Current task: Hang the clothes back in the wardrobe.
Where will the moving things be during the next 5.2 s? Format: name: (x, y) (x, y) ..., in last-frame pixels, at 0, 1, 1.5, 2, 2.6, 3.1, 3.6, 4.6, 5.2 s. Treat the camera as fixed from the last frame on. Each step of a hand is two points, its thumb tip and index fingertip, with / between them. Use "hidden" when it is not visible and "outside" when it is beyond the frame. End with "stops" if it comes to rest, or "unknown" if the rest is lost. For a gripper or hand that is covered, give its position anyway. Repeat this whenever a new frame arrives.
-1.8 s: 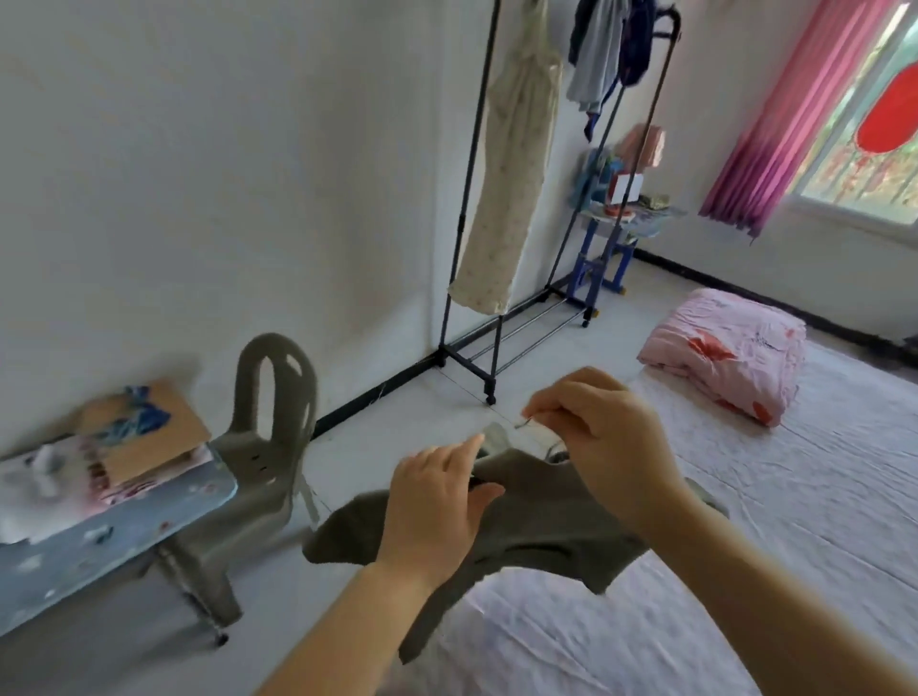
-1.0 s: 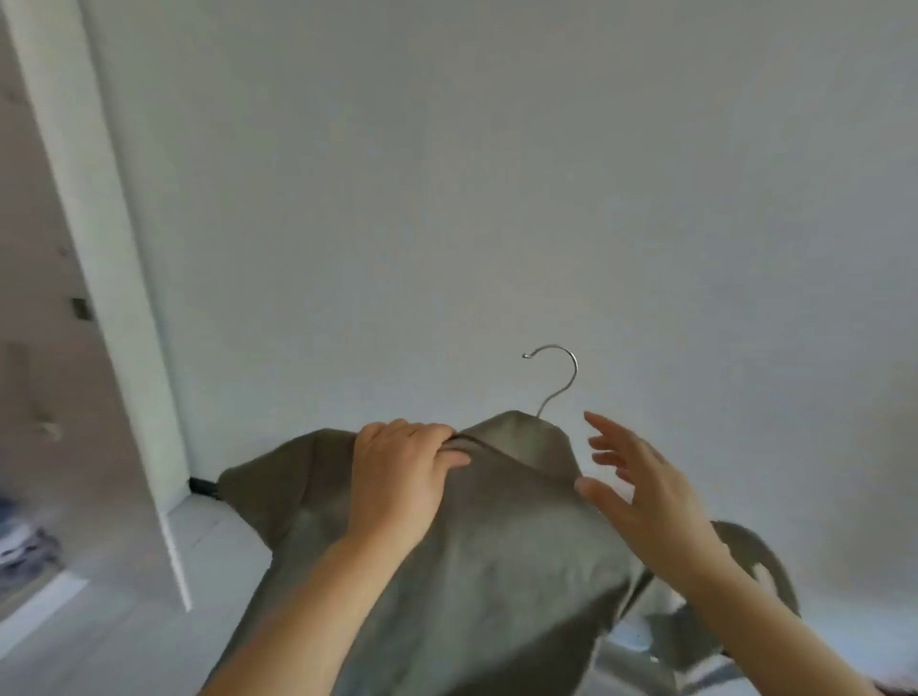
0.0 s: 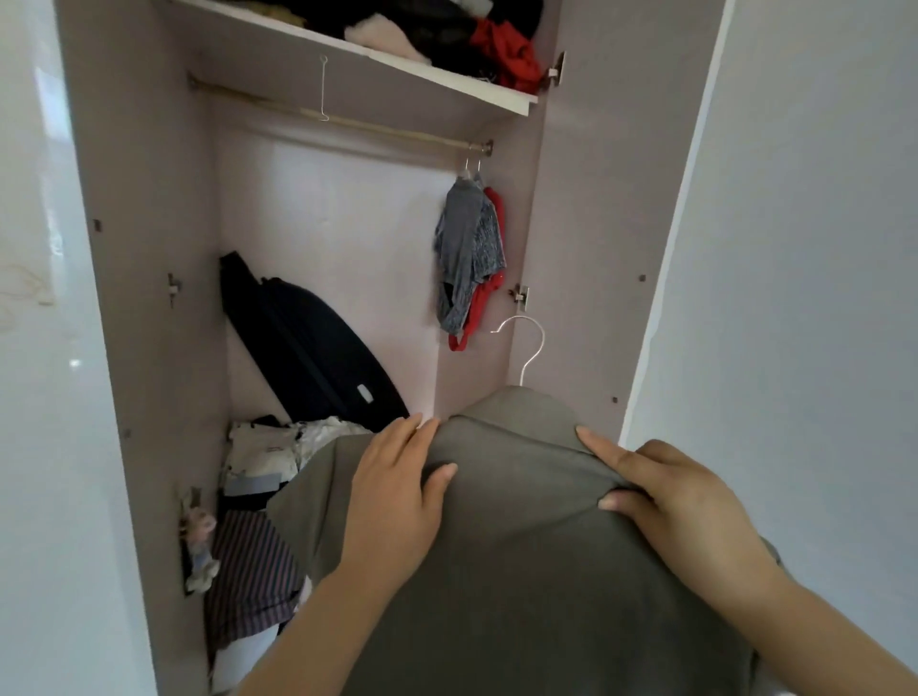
olive green short-sleeved shirt on hanger: (516, 588) (419, 331) (421, 266) (436, 233) (434, 234) (436, 245) (436, 245) hidden hidden
left hand: (449, 458)/(431, 410) (392, 303)/(381, 279) (386, 265)/(381, 242) (393, 241)/(389, 217) (397, 248)/(391, 225) (389, 266)/(385, 246) (392, 360)/(387, 342) (545, 629)/(553, 597) unknown
right hand: (596, 478)/(587, 424) (444, 286)/(436, 257) (444, 219)/(438, 196) (461, 174)/(457, 166) (461, 189)/(457, 182) (430, 239)/(428, 226) (428, 371)/(428, 356) outside/(644, 689) unknown

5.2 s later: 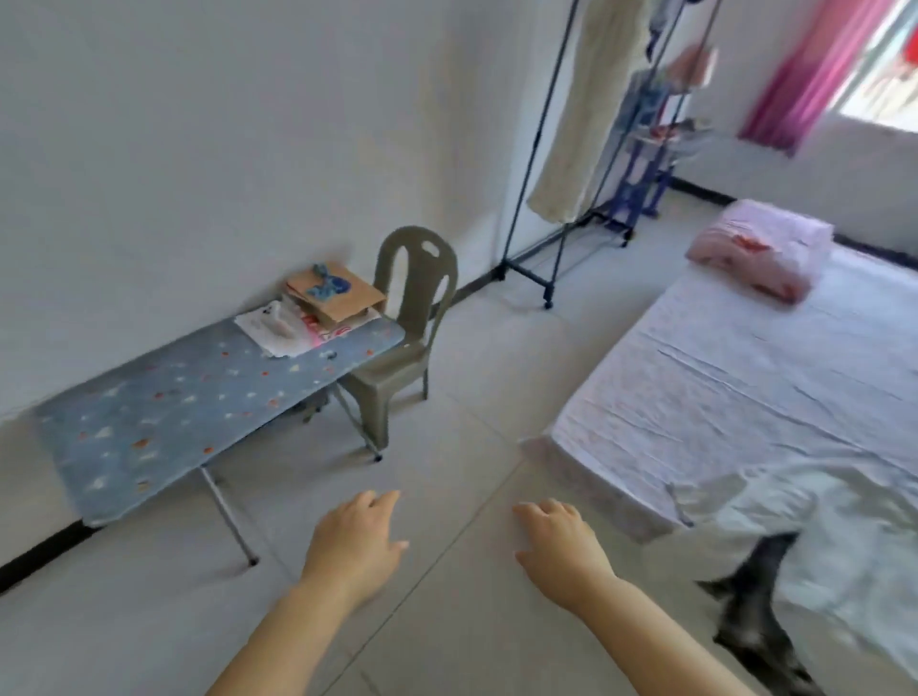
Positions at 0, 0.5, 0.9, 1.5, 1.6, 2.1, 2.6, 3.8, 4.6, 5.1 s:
plain white collared shirt on hanger: (839, 552) (839, 552) (839, 552) (839, 552) (839, 552) (841, 584) (836, 592) (734, 448) outside outside
left hand: (411, 523)/(398, 470) (830, 521)/(823, 482) outside outside outside outside/(917, 450) (916, 470)/(907, 452) outside/(854, 359) unknown
right hand: (515, 541)/(511, 493) (910, 599)/(908, 560) outside outside outside outside (916, 489)/(917, 495) (877, 338)/(880, 310) outside unknown

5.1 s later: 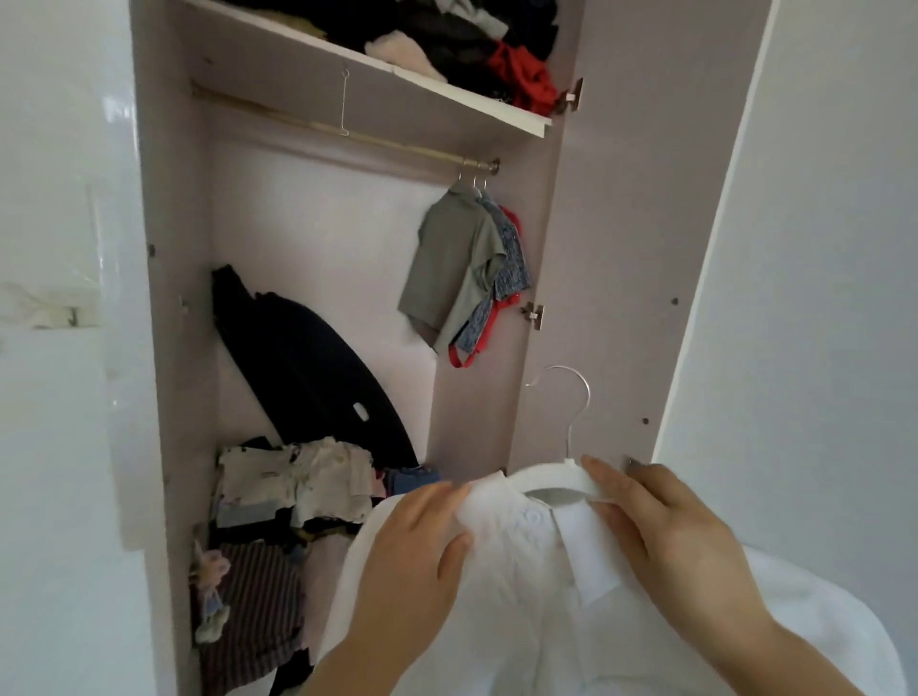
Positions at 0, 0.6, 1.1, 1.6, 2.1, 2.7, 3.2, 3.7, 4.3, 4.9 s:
plain white collared shirt on hanger: (545, 631) (460, 427) (439, 337) (448, 273) (442, 261) (443, 293) (443, 293) (443, 293) hidden hidden
left hand: (465, 529)/(469, 479) (421, 358)/(420, 336) (393, 261)/(390, 242) (393, 230)/(392, 211) (394, 225)/(394, 204) (388, 250)/(385, 231) (388, 341)/(385, 328) (438, 501)/(437, 487) outside unknown
right hand: (602, 538)/(583, 472) (483, 332)/(476, 306) (453, 267)/(441, 248) (458, 201)/(449, 192) (453, 188)/(451, 183) (429, 231)/(424, 219) (421, 368)/(420, 352) (501, 525)/(503, 506) outside unknown

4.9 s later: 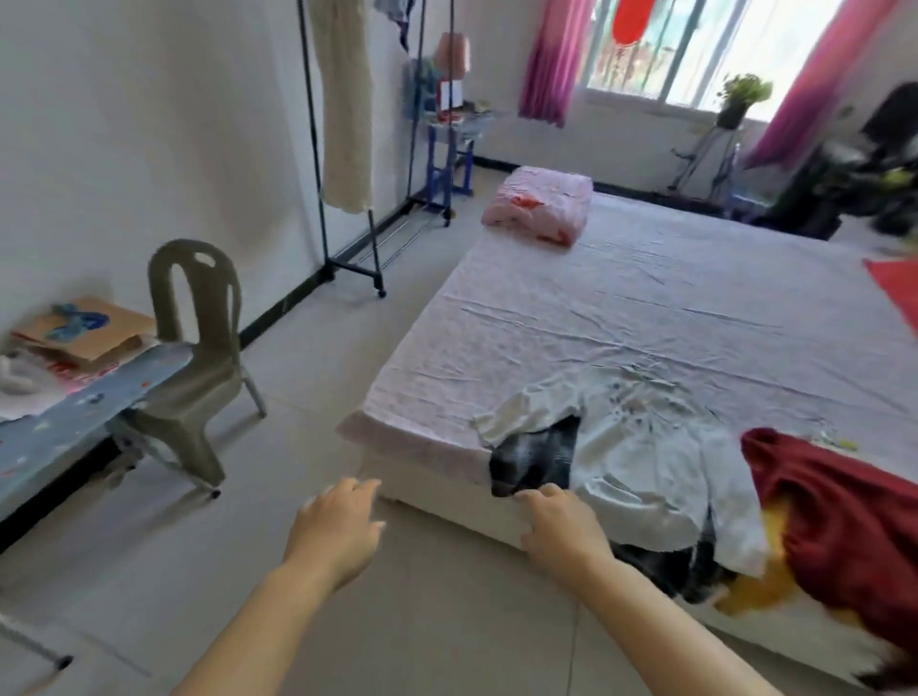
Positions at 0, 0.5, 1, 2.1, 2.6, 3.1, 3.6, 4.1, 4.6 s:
white shirt with black lettering on hanger: (638, 459) (638, 459) (638, 459) (625, 474) (653, 417) (623, 346) (358, 458) outside hidden
left hand: (387, 508)/(380, 463) (627, 418)/(623, 397) (651, 355)/(650, 344) (628, 365)/(620, 358) (636, 334)/(626, 322) (611, 258)/(587, 252) (306, 355)/(262, 367) unknown
right hand: (524, 521)/(513, 482) (709, 467)/(700, 445) (714, 395)/(715, 384) (648, 380)/(652, 378) (665, 329)/(668, 329) (625, 248)/(645, 244) (343, 318)/(320, 308) unknown

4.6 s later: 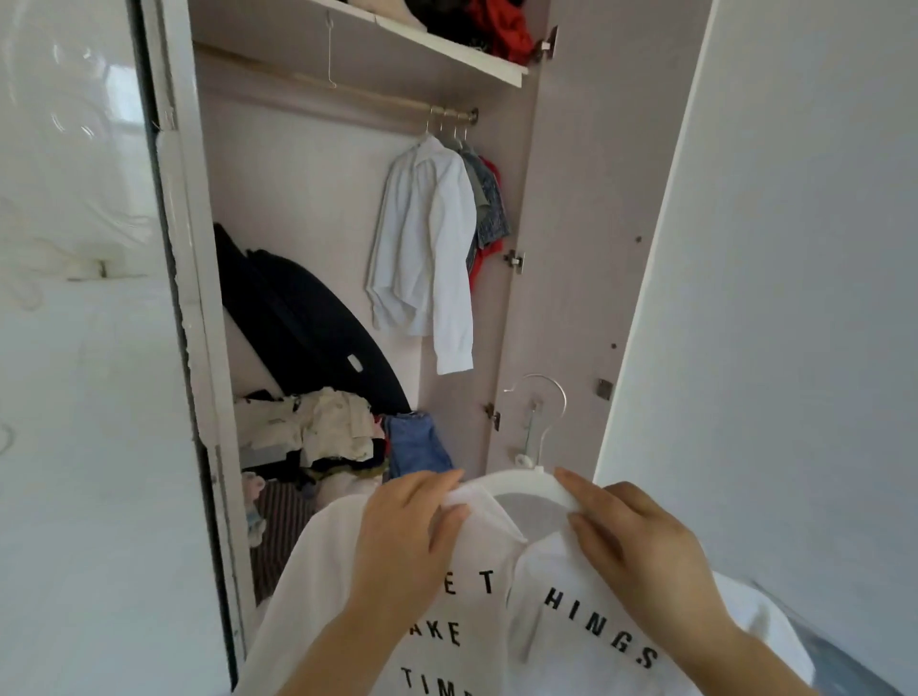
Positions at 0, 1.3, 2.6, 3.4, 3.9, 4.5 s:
white shirt with black lettering on hanger: (509, 624) (415, 323) (412, 208) (419, 227) stops
left hand: (461, 502)/(459, 477) (374, 266)/(372, 251) (341, 192)/(340, 177) (353, 232)/(353, 222) (379, 328)/(376, 317) (472, 467)/(474, 453)
right hand: (574, 531)/(558, 477) (430, 272)/(418, 254) (415, 145)/(411, 137) (390, 225)/(382, 212) (415, 346)/(411, 335) (525, 499)/(528, 482)

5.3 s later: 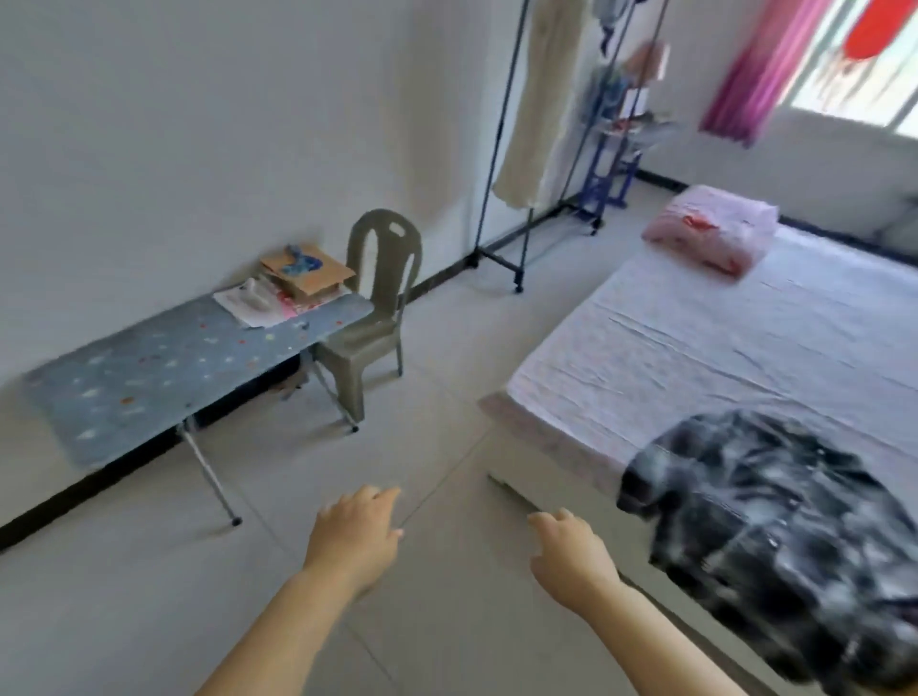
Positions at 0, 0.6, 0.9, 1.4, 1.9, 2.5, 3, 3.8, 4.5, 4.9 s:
black and white plaid shirt on hanger: (782, 531) (782, 531) (782, 531) (782, 531) (764, 535) (760, 546) (808, 485) (652, 409) (165, 545) outside
left hand: (406, 511)/(401, 469) (851, 507)/(845, 474) (894, 464)/(889, 441) (886, 419)/(878, 404) (835, 418)/(823, 407) (806, 423)/(796, 414) (830, 377)/(818, 362) (705, 309)/(672, 293) outside unknown
right hand: (536, 548)/(530, 515) outside outside outside (862, 449)/(851, 441) (835, 436)/(838, 437) (870, 378)/(873, 375) (722, 300)/(734, 279) (70, 341)/outside unknown

